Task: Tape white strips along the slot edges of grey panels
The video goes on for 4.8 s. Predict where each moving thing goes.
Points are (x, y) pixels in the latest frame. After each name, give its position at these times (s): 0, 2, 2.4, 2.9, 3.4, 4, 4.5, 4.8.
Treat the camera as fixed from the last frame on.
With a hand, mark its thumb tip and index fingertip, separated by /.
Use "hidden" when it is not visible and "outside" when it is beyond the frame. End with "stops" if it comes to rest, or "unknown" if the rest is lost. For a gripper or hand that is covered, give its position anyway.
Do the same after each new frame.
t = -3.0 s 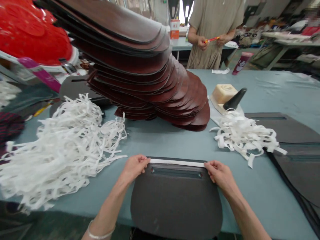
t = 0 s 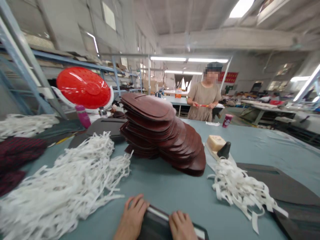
left hand: (142, 210)/(151, 206) (110, 208)/(118, 197) (108, 204)/(112, 190) (108, 203)/(113, 188) (101, 202)/(102, 183) (101, 205)/(103, 188) (101, 205)/(99, 189) (101, 205)/(99, 189)
right hand: (177, 224)/(172, 221) (171, 220)/(173, 216) (121, 194)/(121, 195) (149, 201)/(148, 205) (150, 206)/(152, 211) (118, 192)/(116, 195) (116, 190)/(117, 193) (114, 190)/(112, 194)

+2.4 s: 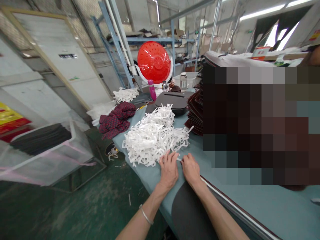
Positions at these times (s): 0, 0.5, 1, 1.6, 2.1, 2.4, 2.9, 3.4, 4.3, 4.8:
white tape strip: hidden hidden hidden hidden hidden (174, 161) (218, 159) (207, 167) (242, 214) (229, 231)
left hand: (175, 163)/(178, 155) (175, 163)/(179, 154) (170, 160)/(172, 147) (170, 162)/(172, 151) (170, 162)/(170, 150) (170, 162)/(170, 150) (168, 156)/(170, 147) (192, 168)/(200, 158) (227, 203)/(228, 210) (205, 206)/(203, 207)
right hand: (184, 161)/(184, 161) (212, 181)/(211, 184) (216, 188)/(216, 193) (183, 159)/(181, 160) (182, 157)/(182, 159) (179, 156)/(178, 158) (225, 164)/(222, 167) (216, 175)/(211, 178) (275, 235)/(263, 226) outside

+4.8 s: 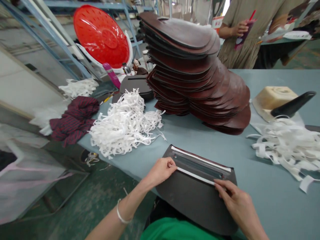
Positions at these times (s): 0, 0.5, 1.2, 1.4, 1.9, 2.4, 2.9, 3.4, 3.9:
grey slotted panel: (196, 189) (196, 189) (196, 189) (196, 189) (196, 189) (196, 189) (196, 189) (196, 189) (195, 181)
white tape strip: (195, 176) (196, 169) (197, 167) (197, 167) (200, 168) (198, 168) (198, 167) (195, 167) (194, 167)
left hand: (176, 167)/(176, 168) (173, 159)/(173, 162) (172, 159)/(172, 161) (171, 159)/(172, 161) (174, 162)/(177, 161) (182, 176)/(187, 163) (197, 182)/(197, 167) (197, 180)/(199, 168) (173, 155)/(170, 142)
right hand: (216, 185)/(214, 183) (220, 180)/(220, 182) (221, 178)/(222, 182) (221, 177)/(221, 182) (224, 179)/(223, 184) (225, 180)/(224, 185) (225, 180)/(225, 184) (215, 180)/(211, 177) (202, 171)/(201, 166)

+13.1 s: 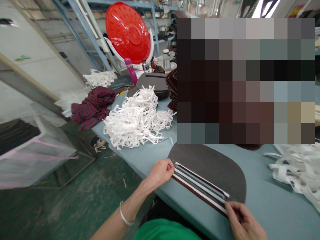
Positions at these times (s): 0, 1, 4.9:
white tape strip: (199, 186) (199, 186) (196, 177)
left hand: (172, 168)/(173, 170) (180, 189)/(186, 176) (179, 170)/(185, 163)
right hand: (226, 206)/(227, 207) (230, 205)/(230, 211) (218, 204)/(207, 193)

